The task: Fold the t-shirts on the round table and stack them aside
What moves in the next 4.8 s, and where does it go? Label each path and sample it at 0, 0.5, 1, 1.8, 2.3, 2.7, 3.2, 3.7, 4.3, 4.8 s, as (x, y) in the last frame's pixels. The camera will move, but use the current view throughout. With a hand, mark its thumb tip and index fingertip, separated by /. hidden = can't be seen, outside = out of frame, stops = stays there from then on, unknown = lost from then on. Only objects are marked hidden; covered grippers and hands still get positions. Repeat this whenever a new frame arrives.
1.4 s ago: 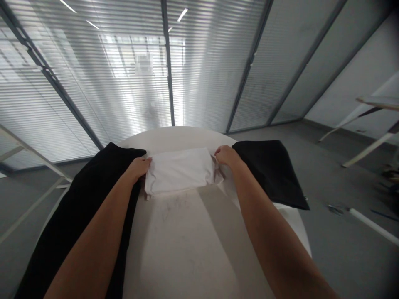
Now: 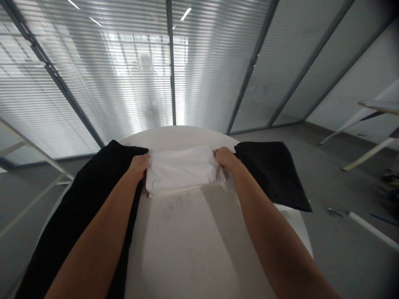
white t-shirt: (183, 169) (184, 170) (183, 170) (184, 169) (185, 170) (185, 171) (182, 173) (181, 173) (177, 181) (183, 188)
right hand: (212, 152)/(212, 158) (209, 152)/(211, 157) (213, 144)/(215, 151) unknown

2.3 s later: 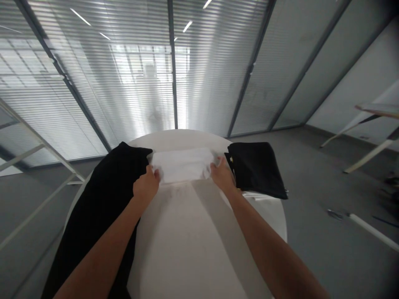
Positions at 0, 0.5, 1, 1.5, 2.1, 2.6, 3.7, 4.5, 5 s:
white t-shirt: (184, 165) (184, 166) (181, 168) (180, 168) (177, 173) (182, 179) (183, 179) (180, 180) (203, 151)
left hand: (158, 171)/(152, 169) (156, 176)/(151, 173) (173, 183)/(171, 169) (171, 186)/(170, 170) (161, 175)/(156, 171) (166, 177)/(158, 166) unknown
right hand: (213, 163)/(216, 158) (218, 163)/(217, 161) (200, 171)/(202, 160) (204, 168)/(209, 159) (201, 170)/(200, 161) (198, 183)/(199, 179) (199, 170)/(199, 167) (193, 181)/(195, 166) (206, 139)/(201, 125)

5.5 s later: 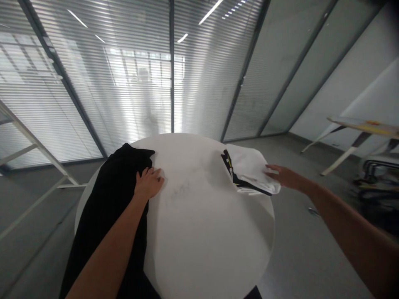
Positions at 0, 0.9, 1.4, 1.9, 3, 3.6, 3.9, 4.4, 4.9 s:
black t-shirt with pink lettering: (110, 209) (110, 209) (110, 209) (109, 208) (112, 207) (111, 208) (112, 209) (122, 201) (122, 207)
left hand: (161, 177)/(161, 170) (161, 177)/(160, 170) (156, 174)/(156, 170) (143, 174)/(138, 167) (143, 169)/(147, 165) (144, 171)/(133, 165) (141, 166)/(137, 164) (177, 179)/(180, 176) (132, 167)/(130, 163)
right hand: (268, 166)/(265, 162) (189, 183)/(189, 173) (190, 183)/(190, 173) (191, 183)/(190, 174) (191, 183)/(191, 173) (191, 183)/(191, 174) (191, 183)/(191, 174) (192, 181)/(192, 172) (195, 184)/(189, 176)

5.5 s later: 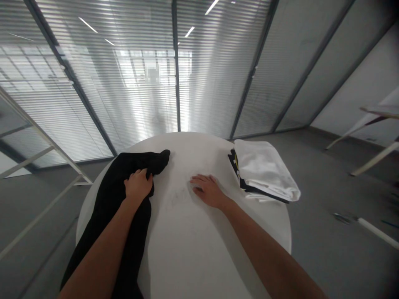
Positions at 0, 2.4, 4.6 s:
black t-shirt with pink lettering: (115, 209) (176, 201) (182, 204)
left hand: (151, 174)/(149, 173) (96, 177)/(98, 175) (148, 246)/(171, 231)
right hand: (196, 189)/(190, 184) (235, 132)/(236, 124) unknown

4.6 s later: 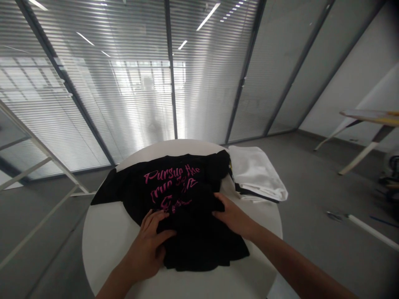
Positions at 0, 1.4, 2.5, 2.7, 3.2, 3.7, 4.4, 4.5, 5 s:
black t-shirt with pink lettering: (184, 208) (181, 213) (181, 210) (181, 210) (178, 212) stops
left hand: (154, 248)/(175, 234) (172, 184)/(169, 175) (174, 188)/(173, 189) (176, 191)/(176, 192) (173, 185)/(172, 192) (154, 182)/(152, 175) (132, 181)/(127, 177) (123, 180)/(122, 177) (123, 183)/(118, 180)

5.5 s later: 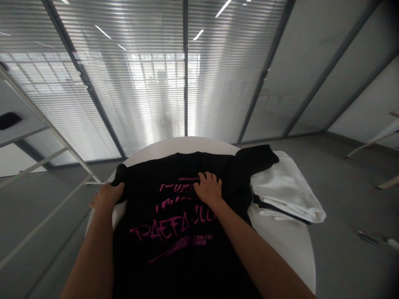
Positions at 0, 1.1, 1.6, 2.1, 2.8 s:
right hand: (198, 183)/(199, 174) (198, 182)/(199, 174) (198, 182)/(199, 174) (198, 180)/(199, 173) (185, 188)/(185, 178)

